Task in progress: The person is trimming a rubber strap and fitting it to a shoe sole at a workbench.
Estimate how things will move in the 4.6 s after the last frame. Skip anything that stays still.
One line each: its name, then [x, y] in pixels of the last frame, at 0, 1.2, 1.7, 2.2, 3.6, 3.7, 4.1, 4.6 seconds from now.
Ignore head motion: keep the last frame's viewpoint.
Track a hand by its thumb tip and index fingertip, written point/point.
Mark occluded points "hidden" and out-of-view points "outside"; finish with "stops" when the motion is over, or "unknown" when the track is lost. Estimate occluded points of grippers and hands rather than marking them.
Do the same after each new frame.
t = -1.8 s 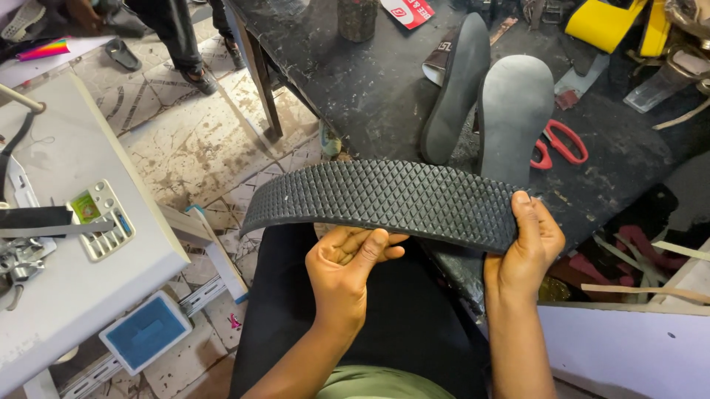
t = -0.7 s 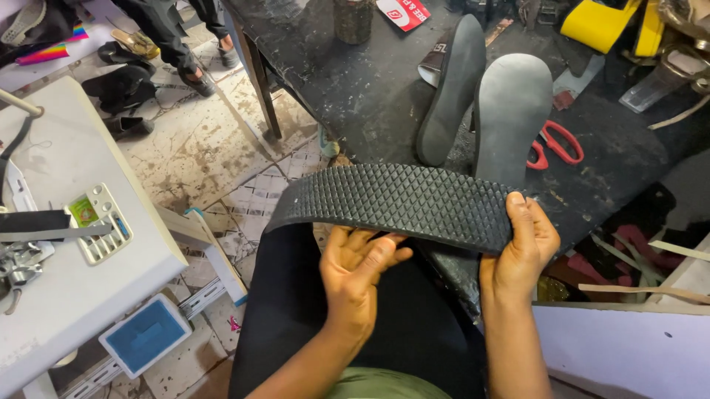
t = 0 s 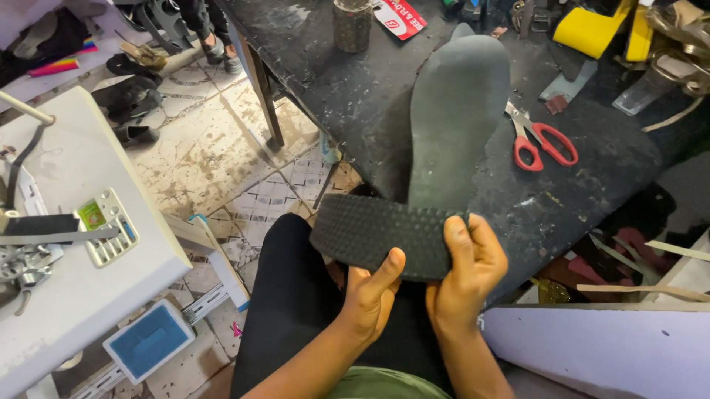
black textured rubber strap: [361, 231] [314, 266] [317, 273] [306, 272] [330, 277] stops
flat black shoe sole: [453, 144] [435, 136] [431, 134] [440, 136] [468, 154] [468, 155] stops
left hand: [397, 255]/[382, 220] [394, 290]/[399, 266] [398, 300]/[398, 275] [392, 295]/[392, 274] [408, 315]/[409, 295] [410, 314]/[412, 295] [409, 309]/[405, 293] [408, 304]/[403, 287]
right hand: [458, 223]/[446, 224] [439, 255]/[428, 231] [442, 257]/[432, 260] [443, 256]/[431, 264] [492, 239]/[467, 217] [490, 238]/[463, 217] [488, 237]/[461, 220] [487, 232]/[462, 217]

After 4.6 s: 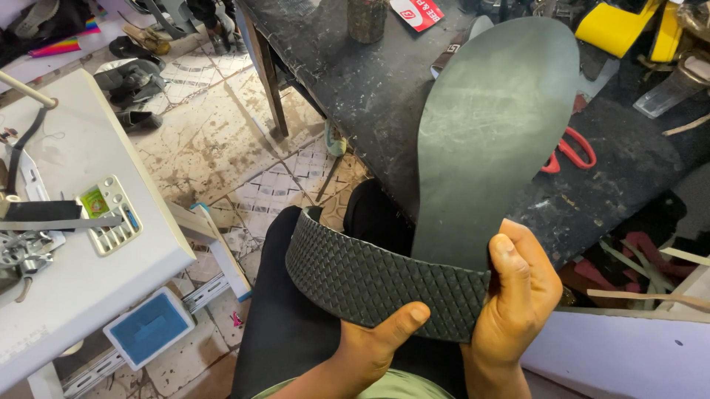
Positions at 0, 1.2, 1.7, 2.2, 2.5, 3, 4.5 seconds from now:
black textured rubber strap: [344, 277] [320, 284] [301, 293] [300, 298] [291, 302] [328, 229] [327, 264]
flat black shoe sole: [486, 163] [427, 139] [436, 137] [429, 136] [432, 136] [434, 151] [499, 129]
left hand: [421, 309]/[416, 291] [409, 307]/[403, 283] [409, 319]/[408, 299] [410, 318]/[407, 298] [408, 322]/[406, 304] [392, 252]/[381, 221] [428, 300]/[425, 277]
right hand: [508, 240]/[481, 223] [457, 277]/[449, 220] [463, 287]/[460, 230] [455, 283]/[459, 238] [454, 282]/[459, 240] [471, 242]/[448, 201] [467, 262]/[449, 225]

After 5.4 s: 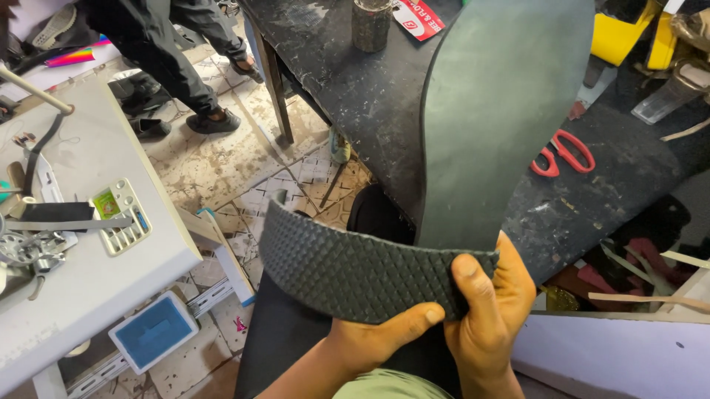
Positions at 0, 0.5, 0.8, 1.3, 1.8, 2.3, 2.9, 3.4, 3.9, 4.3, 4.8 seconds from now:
black textured rubber strap: [327, 272] [394, 229] [384, 265] [401, 299] [405, 316] [409, 314] [412, 318] [418, 318] [421, 319] stops
flat black shoe sole: [488, 131] [499, 107] [411, 120] [360, 153] [319, 178] [314, 176] [316, 179] [312, 182] [316, 182] [318, 191] [315, 195]
left hand: [434, 311]/[437, 286] [373, 298]/[393, 283] [382, 206]/[379, 167] [422, 263]/[429, 233] [422, 260]/[422, 240] [400, 240]/[406, 242] [404, 245]/[413, 245] [404, 245]/[410, 250] [407, 254]/[415, 257] [416, 266]/[431, 249] [412, 268]/[430, 255]
right hand: [470, 257]/[458, 227] [497, 213]/[490, 192] [460, 223]/[464, 182] [439, 253]/[435, 215] [462, 242]/[451, 220] [486, 236]/[497, 227] [501, 232]/[496, 230] [511, 230]/[498, 227] [513, 233]/[499, 230] stops

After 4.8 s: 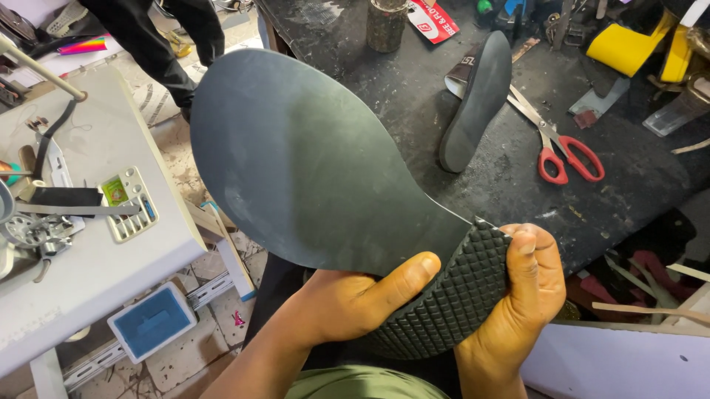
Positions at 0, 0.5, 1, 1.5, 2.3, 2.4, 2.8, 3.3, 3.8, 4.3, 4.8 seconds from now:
black textured rubber strap: [435, 324] [435, 325] [438, 325] [439, 326] [392, 243] [395, 242] [587, 225] [559, 246] [527, 271] [457, 292] [441, 298]
flat black shoe sole: [331, 191] [332, 190] [335, 193] [333, 199] [275, 151] [278, 149] [297, 119] [388, 135] [407, 128] [408, 135] [407, 152]
left hand: [427, 267]/[444, 256] [431, 267]/[447, 261] [433, 270]/[447, 267] [442, 284]/[448, 270] [377, 185]/[376, 180] [373, 181]/[375, 179] [326, 183]/[349, 159] [349, 151]/[393, 136] [353, 146]/[420, 162] [344, 153]/[416, 159] [342, 163]/[411, 153]
right hand: [531, 241]/[515, 236] [532, 240]/[514, 235] [534, 240]/[513, 236] [532, 242]/[517, 237] [411, 266]/[408, 248] [414, 261]/[415, 249] [661, 180]/[665, 155] unknown

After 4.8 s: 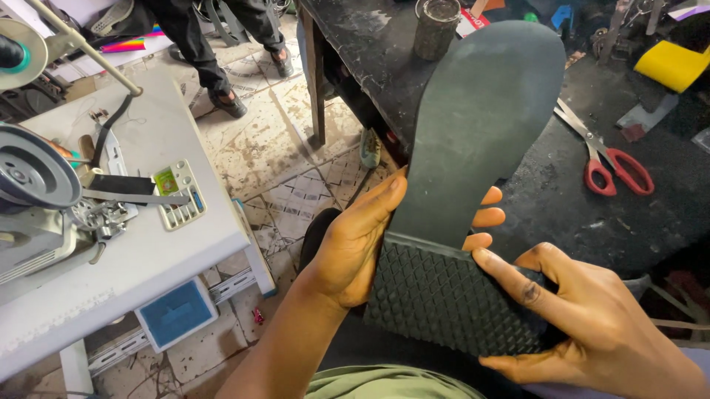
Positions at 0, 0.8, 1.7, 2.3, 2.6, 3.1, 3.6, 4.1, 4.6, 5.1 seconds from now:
left hand: [400, 169]/[466, 162] [398, 174]/[465, 164] [400, 173]/[469, 161] [402, 178]/[472, 168] [401, 179]/[472, 171] [401, 180]/[471, 175] [399, 181]/[467, 169] [399, 184]/[467, 171] [396, 181]/[465, 167] [391, 183]/[458, 167]
right hand: [495, 369]/[483, 254] [488, 370]/[478, 257] [491, 376]/[487, 265] [489, 375]/[487, 265] [490, 376]/[487, 266] [488, 375]/[484, 270] [492, 373]/[487, 277] [495, 371]/[480, 268] [496, 368]/[481, 265] [493, 364]/[476, 255]

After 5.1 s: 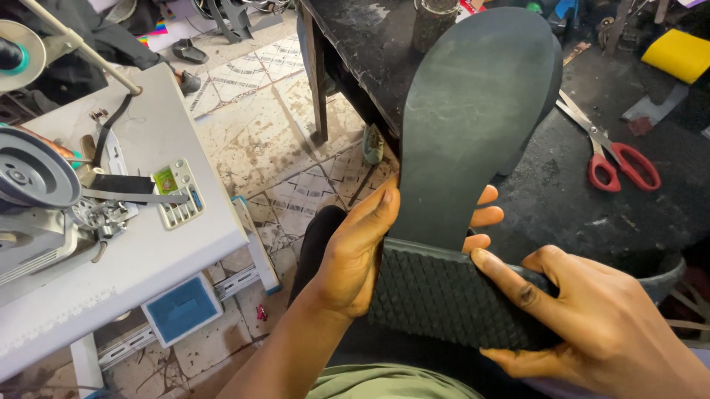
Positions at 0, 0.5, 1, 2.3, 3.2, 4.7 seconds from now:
black textured rubber strap: [483, 307] [492, 304] [508, 297] [519, 265] [538, 250] [539, 260]
flat black shoe sole: [455, 155] [447, 159] [418, 161] [381, 170] [402, 182] [409, 176]
left hand: [389, 181]/[459, 164] [419, 274]/[458, 162] [397, 265]/[429, 160] [389, 249]/[398, 165] [430, 272]/[418, 183] [443, 281]/[423, 177]
right hand: [496, 363]/[478, 253] [495, 353]/[477, 246] [477, 343]/[472, 229] [515, 278]/[512, 259] [478, 278]/[475, 245] [481, 288]/[492, 250]

